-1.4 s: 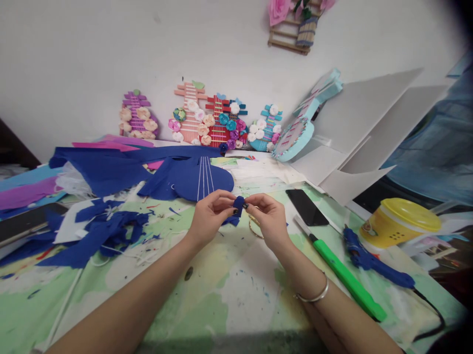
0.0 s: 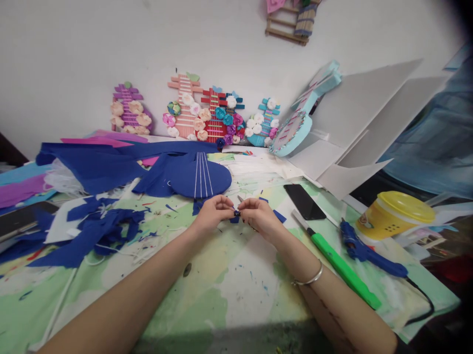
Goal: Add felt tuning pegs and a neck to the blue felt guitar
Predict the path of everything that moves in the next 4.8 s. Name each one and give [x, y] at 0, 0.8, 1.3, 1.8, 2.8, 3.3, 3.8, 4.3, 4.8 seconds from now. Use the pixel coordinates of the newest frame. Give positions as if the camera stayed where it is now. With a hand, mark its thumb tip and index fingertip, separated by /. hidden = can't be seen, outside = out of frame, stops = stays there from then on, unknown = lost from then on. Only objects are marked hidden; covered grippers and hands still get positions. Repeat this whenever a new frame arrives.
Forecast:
small blue felt tuning peg: [236, 211] [237, 210] [236, 209] [237, 210] [233, 233] [234, 237] [230, 240] [231, 242] [231, 244]
left hand: [236, 215]/[233, 207] [238, 212]/[237, 210] [238, 210]/[236, 204] [241, 210]/[236, 203] [236, 237]/[238, 229] [232, 243]/[241, 226] [230, 244]/[245, 240] [230, 245]/[242, 229] [229, 249]/[240, 228]
right hand: [241, 215]/[239, 210] [241, 211]/[241, 209] [241, 212]/[240, 206] [236, 217]/[236, 209] [235, 237]/[240, 229] [237, 241]/[240, 235] [235, 245]/[234, 239] [235, 245]/[229, 240] [238, 248]/[228, 248]

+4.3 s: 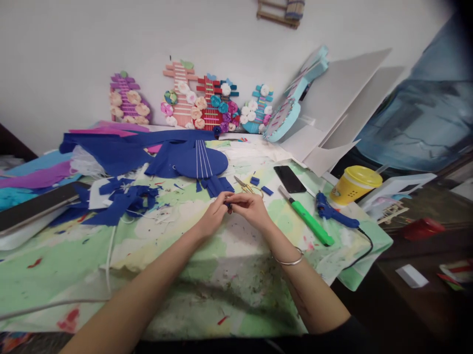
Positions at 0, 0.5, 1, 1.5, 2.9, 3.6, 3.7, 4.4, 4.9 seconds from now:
blue hot glue gun: [328, 211] [328, 211] [328, 211] [328, 211] [328, 211] [328, 211] [328, 211] [328, 211] [338, 210]
left hand: [227, 207]/[236, 197] [227, 210]/[235, 197] [228, 214]/[236, 196] [228, 207]/[236, 197] [230, 207]/[233, 194] [228, 196]/[228, 192] [233, 200]/[233, 194] [233, 206]/[233, 201] [230, 206]/[231, 204]
right hand: [231, 206]/[226, 202] [233, 209]/[226, 209] [236, 206]/[230, 208] [236, 206]/[230, 209] [230, 206]/[229, 201] [240, 209]/[233, 206] [251, 210]/[246, 205] [341, 226]/[340, 215] [335, 220]/[341, 219]

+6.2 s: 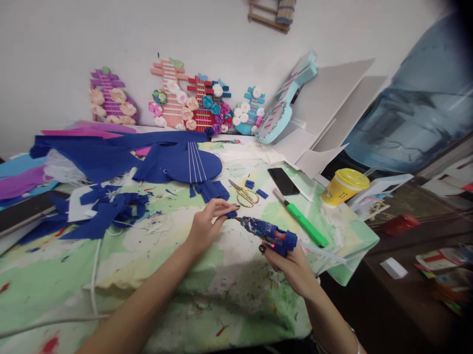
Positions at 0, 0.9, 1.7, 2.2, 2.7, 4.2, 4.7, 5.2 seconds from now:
blue hot glue gun: [269, 232] [271, 231] [267, 232] [270, 234] [270, 232] [314, 219] [319, 221] [319, 221]
left hand: [228, 215]/[229, 208] [228, 215]/[229, 208] [228, 215]/[230, 209] [228, 216]/[229, 209] [228, 215]/[229, 208] [234, 214]/[234, 211] [236, 218]/[238, 216] [233, 219]/[237, 215]
right hand: [262, 248]/[261, 249] [265, 244]/[261, 242] [262, 245]/[259, 244] [262, 246]/[260, 244] [264, 245]/[263, 246] [305, 222]/[304, 209] [237, 218]/[241, 214] [238, 220]/[242, 215]

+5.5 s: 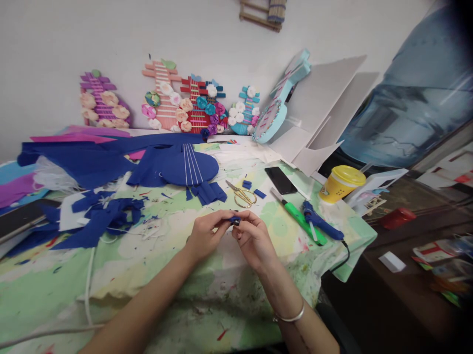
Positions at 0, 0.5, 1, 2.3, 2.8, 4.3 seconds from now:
small blue felt tuning peg: [234, 219] [234, 218] [235, 219] [232, 217] [228, 212] [230, 209]
right hand: [236, 224]/[239, 216] [239, 222]/[239, 216] [240, 222]/[240, 215] [234, 218]/[237, 215] [232, 214]/[235, 210] [305, 225]/[302, 227]

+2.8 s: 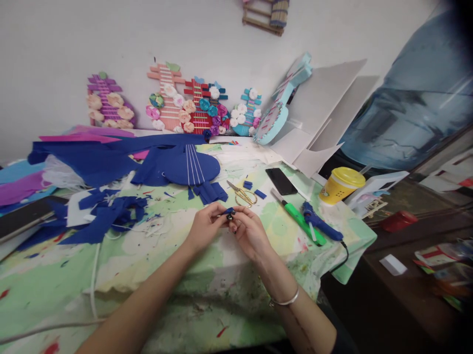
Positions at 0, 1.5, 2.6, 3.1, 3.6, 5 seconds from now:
blue hot glue gun: [315, 220] [313, 212] [270, 225] [266, 227] [264, 229] [262, 231]
right hand: [233, 214]/[236, 210] [304, 225]/[301, 227] [262, 234]/[268, 252] [258, 236]/[259, 244] [257, 238]/[257, 242] [256, 239]/[255, 240]

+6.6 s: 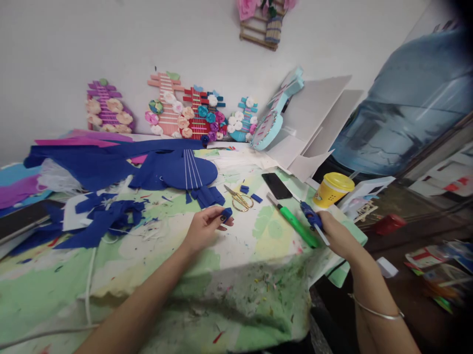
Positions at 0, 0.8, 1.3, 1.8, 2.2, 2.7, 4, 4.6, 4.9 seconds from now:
small blue felt tuning peg: [227, 213] [230, 217] [227, 218] [227, 218] [231, 224] [233, 227] [223, 216] [224, 207] [220, 191]
left hand: [228, 214]/[229, 213] [232, 220]/[234, 218] [232, 221]/[235, 220] [230, 219]/[232, 218] [233, 224]/[236, 229] [235, 228]/[235, 235] [222, 217]/[222, 216] [223, 206]/[220, 204] [223, 189]/[217, 189]
right hand: [313, 226]/[312, 221] [227, 222]/[227, 210] [228, 221]/[227, 211] [236, 216]/[235, 204] [236, 220]/[238, 222] [237, 225]/[238, 225] [253, 210]/[251, 211] [241, 210]/[241, 208] [236, 205]/[233, 203]

